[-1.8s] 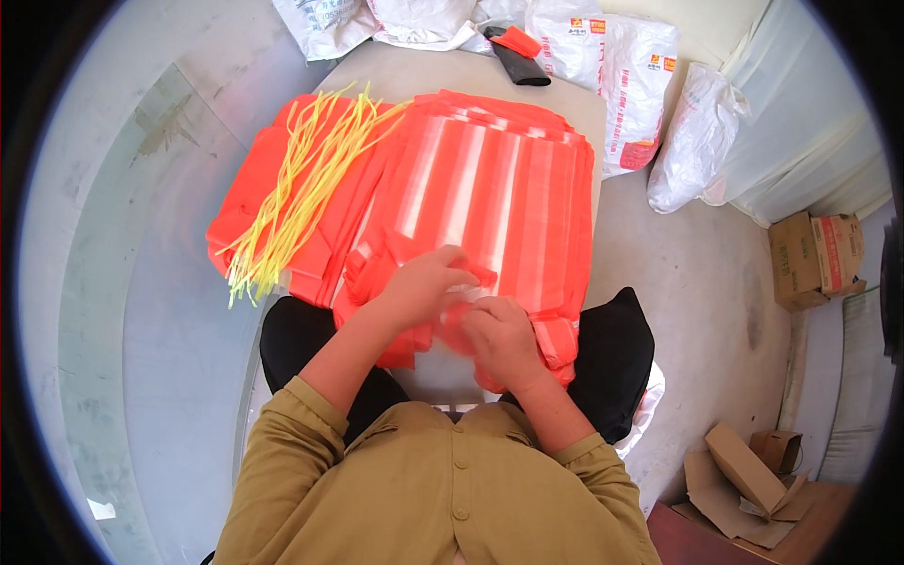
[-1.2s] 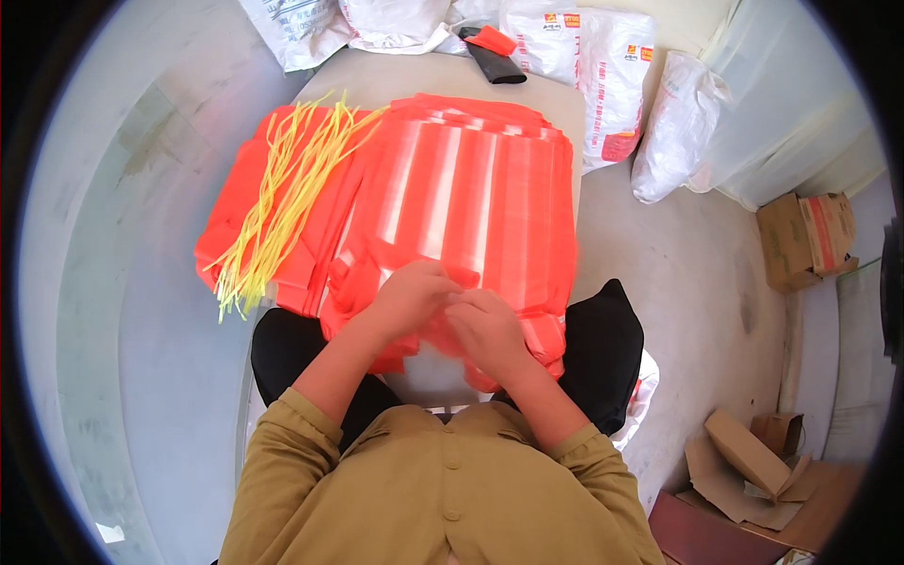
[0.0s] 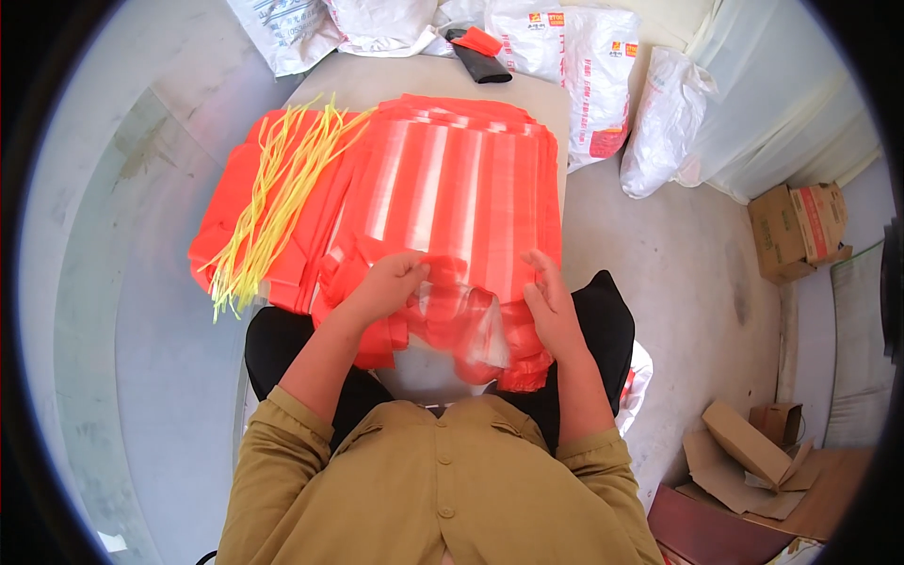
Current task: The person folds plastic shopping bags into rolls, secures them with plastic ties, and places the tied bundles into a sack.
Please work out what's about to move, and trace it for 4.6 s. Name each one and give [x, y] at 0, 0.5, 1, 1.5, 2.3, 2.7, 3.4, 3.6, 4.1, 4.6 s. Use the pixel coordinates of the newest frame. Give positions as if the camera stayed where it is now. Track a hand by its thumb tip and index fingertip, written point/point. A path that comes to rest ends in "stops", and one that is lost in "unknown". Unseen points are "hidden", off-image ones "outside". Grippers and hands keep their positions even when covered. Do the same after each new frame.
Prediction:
red and white striped plastic bag: [449, 223] [447, 227] [449, 228] [443, 223] [442, 219] [442, 215] [443, 211] stops
left hand: [427, 268]/[429, 280] [426, 291]/[436, 284] [425, 302]/[440, 289] [424, 311]/[446, 298] [441, 312]/[432, 278] [436, 292]/[440, 278] [429, 273]/[430, 261] [425, 286]/[433, 263] [395, 275]/[395, 259] [385, 242]/[374, 242]
right hand: [530, 282]/[539, 248] [535, 344]/[518, 325] [525, 342]/[506, 323] [513, 304]/[497, 296] [458, 272]/[454, 256] [453, 276]/[447, 262] [464, 298]/[451, 276] [470, 290]/[451, 269] [477, 264]/[466, 258] [480, 236]/[479, 232]

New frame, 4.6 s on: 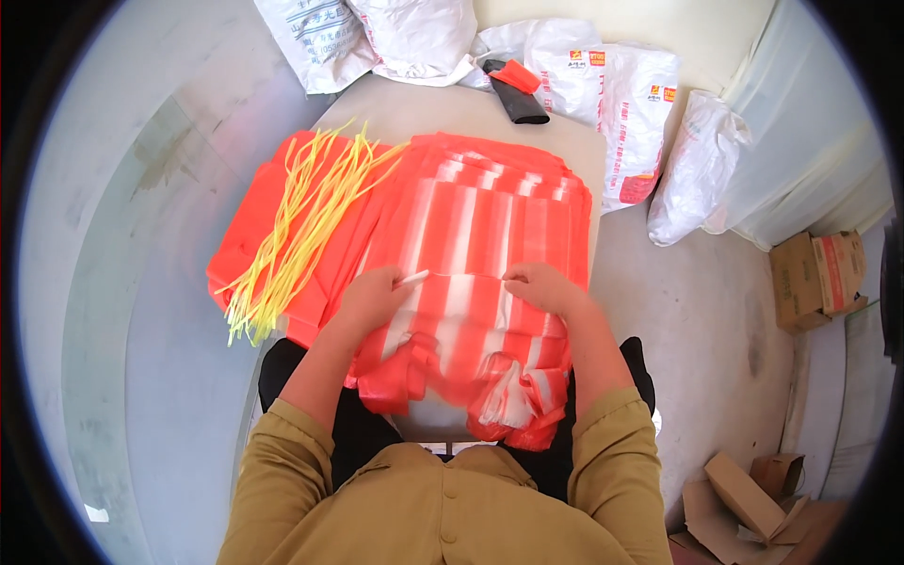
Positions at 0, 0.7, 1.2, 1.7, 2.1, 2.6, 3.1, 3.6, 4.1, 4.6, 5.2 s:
red and white striped plastic bag: [470, 257] [471, 263] [470, 259] [471, 258] [473, 258] [475, 261] [479, 280] [477, 292] [482, 283] [479, 284] [476, 288]
left hand: [410, 289]/[399, 286] [400, 302]/[395, 293] [383, 299]/[392, 278] [386, 256]/[381, 258] [389, 246]/[378, 238] [415, 295]/[432, 263] [406, 282]/[413, 268] [469, 316]/[477, 272] [413, 293]/[429, 266] [455, 343]/[458, 314] [451, 337]/[455, 319]
right hand: [507, 290]/[506, 284] [546, 315]/[545, 309] [549, 322]/[539, 304] [554, 289]/[556, 287] [548, 283]/[558, 272] [527, 316]/[520, 280] [552, 302]/[540, 287] [501, 319]/[492, 279] [552, 300]/[536, 277] [512, 296]/[520, 262] [499, 314]/[495, 274]

